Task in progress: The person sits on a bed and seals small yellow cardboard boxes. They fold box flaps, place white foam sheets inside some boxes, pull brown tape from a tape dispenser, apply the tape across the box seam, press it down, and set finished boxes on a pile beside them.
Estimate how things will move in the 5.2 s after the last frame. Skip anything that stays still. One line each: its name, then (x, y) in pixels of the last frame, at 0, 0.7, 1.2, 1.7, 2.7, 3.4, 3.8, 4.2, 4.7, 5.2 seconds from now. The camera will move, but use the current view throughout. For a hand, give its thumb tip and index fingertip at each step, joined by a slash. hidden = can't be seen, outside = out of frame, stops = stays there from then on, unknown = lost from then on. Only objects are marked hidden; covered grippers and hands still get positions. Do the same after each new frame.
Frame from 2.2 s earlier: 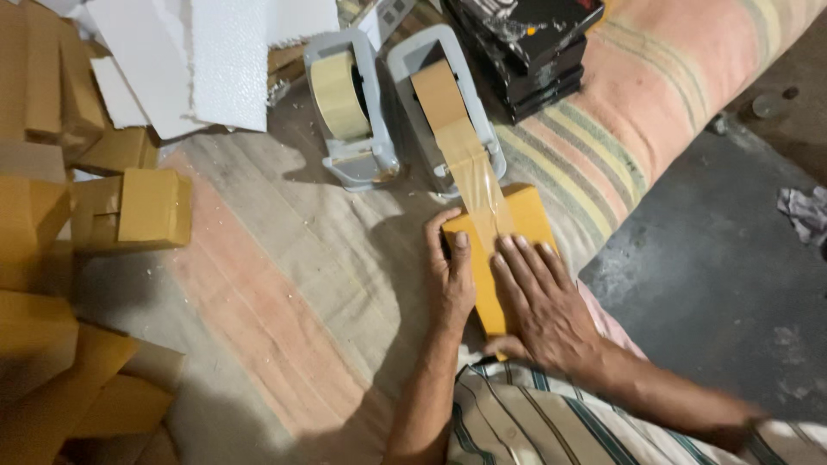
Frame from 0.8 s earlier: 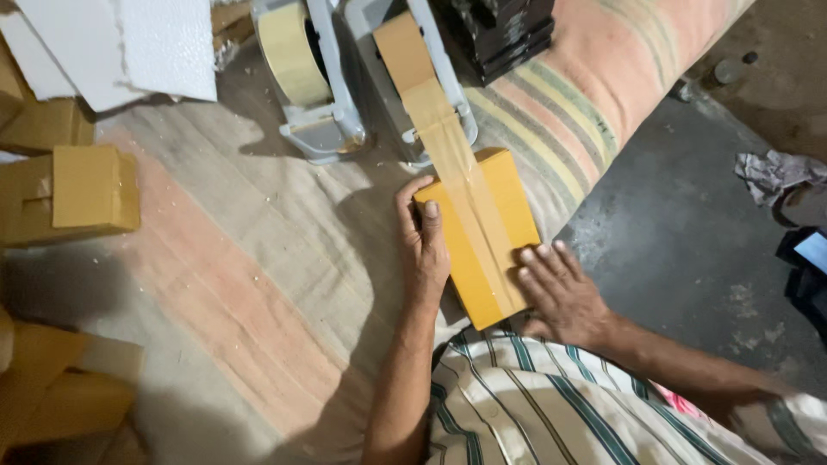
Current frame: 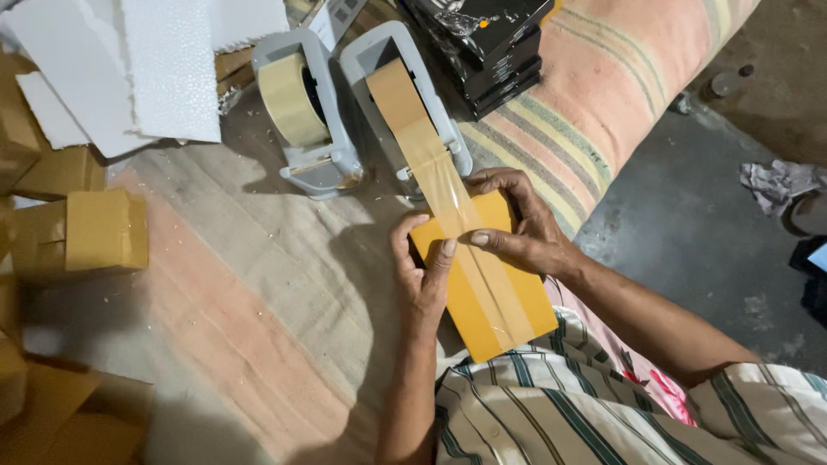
small yellow cardboard box: (483, 275) (484, 279) (483, 280) (472, 255) (470, 261) (482, 276) (482, 286) (482, 288) (481, 290) (486, 294)
left hand: (449, 243)/(424, 218) (449, 253)/(426, 230) (446, 250)/(428, 232) (438, 236)/(412, 218) (442, 244)/(391, 197) (416, 188)/(427, 180) (435, 181)/(443, 186) (437, 188)/(450, 197) (436, 195)/(447, 203) (431, 211)/(443, 215)
right hand: (474, 239)/(482, 189) (468, 244)/(479, 203) (459, 238)/(477, 201) (447, 219)/(481, 168) (449, 203)/(472, 155) (452, 251)/(471, 212) (452, 259)/(473, 223) (450, 259)/(468, 221) (450, 265)/(468, 225) (453, 271)/(466, 230)

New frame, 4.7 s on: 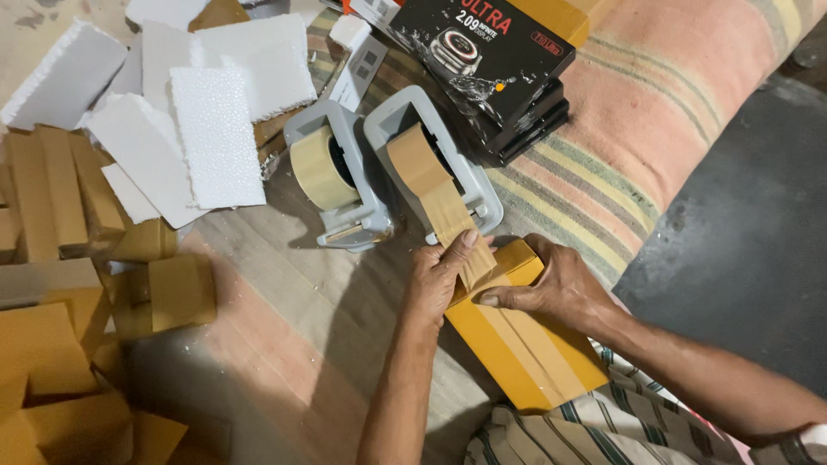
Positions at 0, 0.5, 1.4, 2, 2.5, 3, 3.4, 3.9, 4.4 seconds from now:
small yellow cardboard box: (525, 325) (530, 329) (507, 377) (510, 376) (511, 383) (517, 386) (507, 381) (503, 385) (466, 373)
left hand: (471, 233)/(484, 235) (468, 246)/(481, 245) (480, 354)/(480, 327) (502, 370)/(507, 351) (511, 382)/(514, 368) (503, 436)/(433, 380) outside/(523, 424) (565, 461)/(477, 411) (441, 419)/(365, 417)
right hand: (490, 304)/(507, 254) (493, 310)/(505, 260) (509, 421)/(497, 329) (503, 426)/(522, 334) (523, 460)/(532, 351) outside/(576, 391) outside/(563, 406) (535, 432)/(541, 393) (493, 387)/(482, 352)

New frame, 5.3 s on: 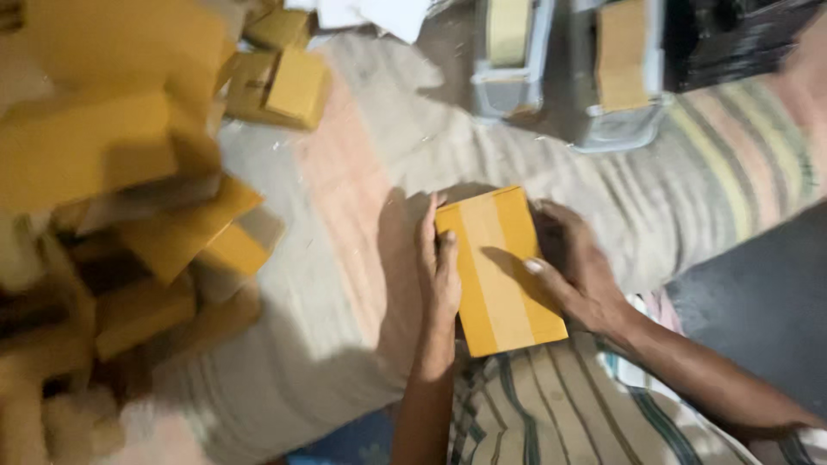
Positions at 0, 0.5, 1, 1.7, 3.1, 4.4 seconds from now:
small yellow cardboard box: (500, 271) (524, 276) (523, 279) (522, 282) (535, 269) (531, 255)
left hand: (453, 231)/(435, 199) (495, 236)/(470, 197) (502, 248)/(485, 223) (503, 246)/(487, 217) (513, 188)/(527, 180) (542, 142)/(583, 149)
right hand: (531, 263)/(543, 210) (508, 238)/(519, 193) (514, 247)/(516, 212) (516, 225)/(510, 216) (677, 124)/(682, 105) (614, 172)/(641, 145)

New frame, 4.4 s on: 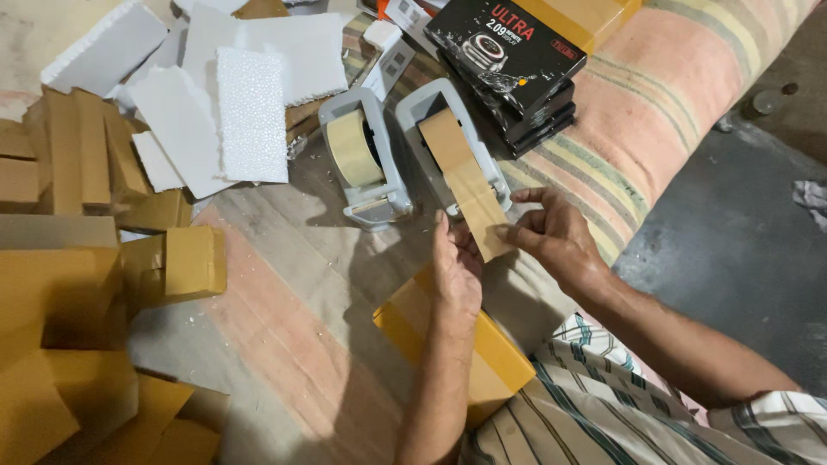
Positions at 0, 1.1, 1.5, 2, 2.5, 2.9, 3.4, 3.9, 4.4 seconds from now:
short strip of brown tape: (488, 232) (490, 251) (482, 269) (426, 293) (396, 291) (429, 292) (407, 285) (411, 278) (412, 279)
left hand: (437, 220)/(474, 211) (492, 222)/(488, 225) (471, 269)/(467, 254) (403, 303)/(401, 278) (353, 343)/(325, 317) (404, 332)/(390, 312) (394, 312)/(386, 313) (401, 299)/(395, 303) (407, 302)/(392, 307)
right hand: (502, 230)/(515, 197) (501, 259)/(514, 236) (529, 256)/(506, 243) (454, 300)/(456, 300) (437, 276)/(433, 271) (469, 276)/(464, 266) (441, 271)/(438, 247) (440, 266)/(434, 246) (437, 274)/(430, 244)

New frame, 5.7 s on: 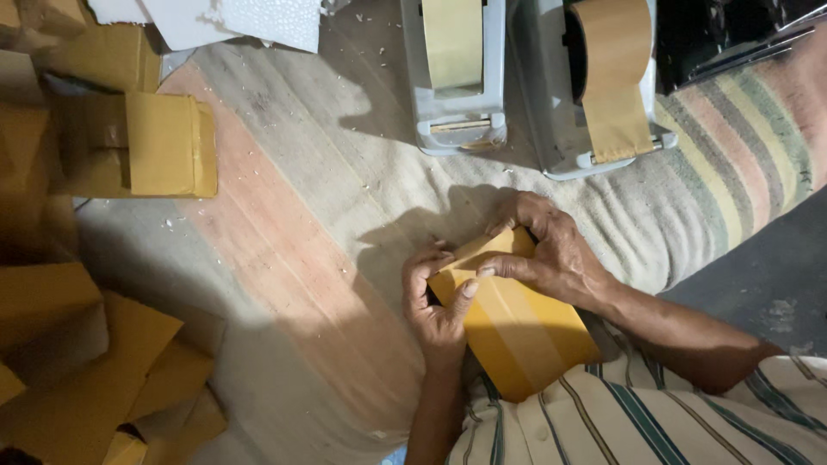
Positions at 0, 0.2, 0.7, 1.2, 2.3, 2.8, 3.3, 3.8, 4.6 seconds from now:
small yellow cardboard box: (514, 313) (515, 313) (518, 315) (511, 329) (551, 409) (522, 370) (498, 330) (508, 318) (489, 308)
short strip of brown tape: (483, 252) (476, 248) (472, 254) (511, 338) (549, 398) hidden hidden hidden hidden
left hand: (473, 277)/(449, 264) (466, 269)/(448, 268) (433, 272)/(416, 266) (465, 350)/(407, 312) (491, 428)/(454, 377) (541, 369)/(463, 293) (522, 351)/(468, 298) (473, 310)/(453, 272) (518, 297)/(439, 212)
right hand: (484, 274)/(498, 236) (481, 260)/(515, 238) (511, 233)/(509, 206) (568, 303)/(560, 248) (605, 353)/(579, 290) (525, 438)/(468, 311) (521, 414)/(472, 290) (490, 396)/(429, 310) (479, 297)/(480, 211)

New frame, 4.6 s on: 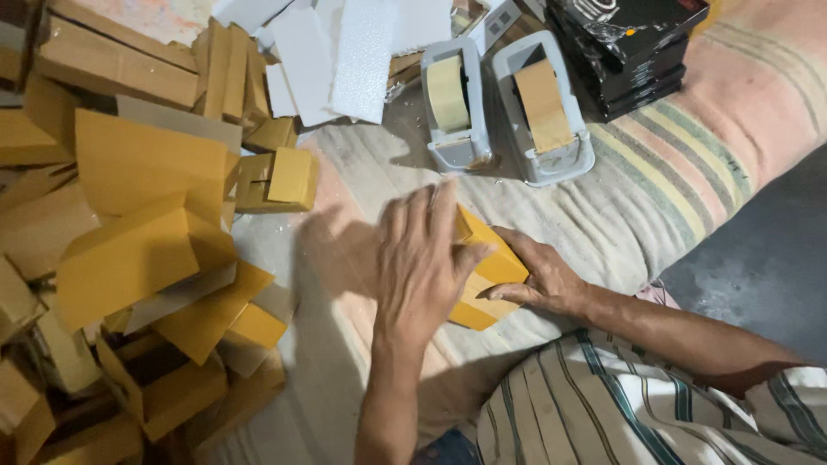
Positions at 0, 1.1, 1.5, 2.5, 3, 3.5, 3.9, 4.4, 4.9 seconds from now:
small yellow cardboard box: (478, 269) (470, 260) (480, 239) (466, 258) (472, 262) (477, 258) (481, 252) (476, 247) (479, 238)
left hand: (490, 245)/(436, 188) (360, 283)/(386, 251) (400, 320)/(382, 262) (430, 221)/(426, 234) (437, 224)/(433, 237) (442, 224)/(434, 232) (458, 248)/(433, 222) (496, 297)/(459, 253) (468, 271)/(446, 241)
right hand: (494, 297)/(494, 228) (460, 308)/(446, 254) (429, 305)/(426, 241) (464, 222)/(467, 209) (465, 223)/(473, 219) (461, 218)/(476, 202) (483, 246)/(475, 195) (521, 274)/(509, 210) (497, 255)/(486, 217)

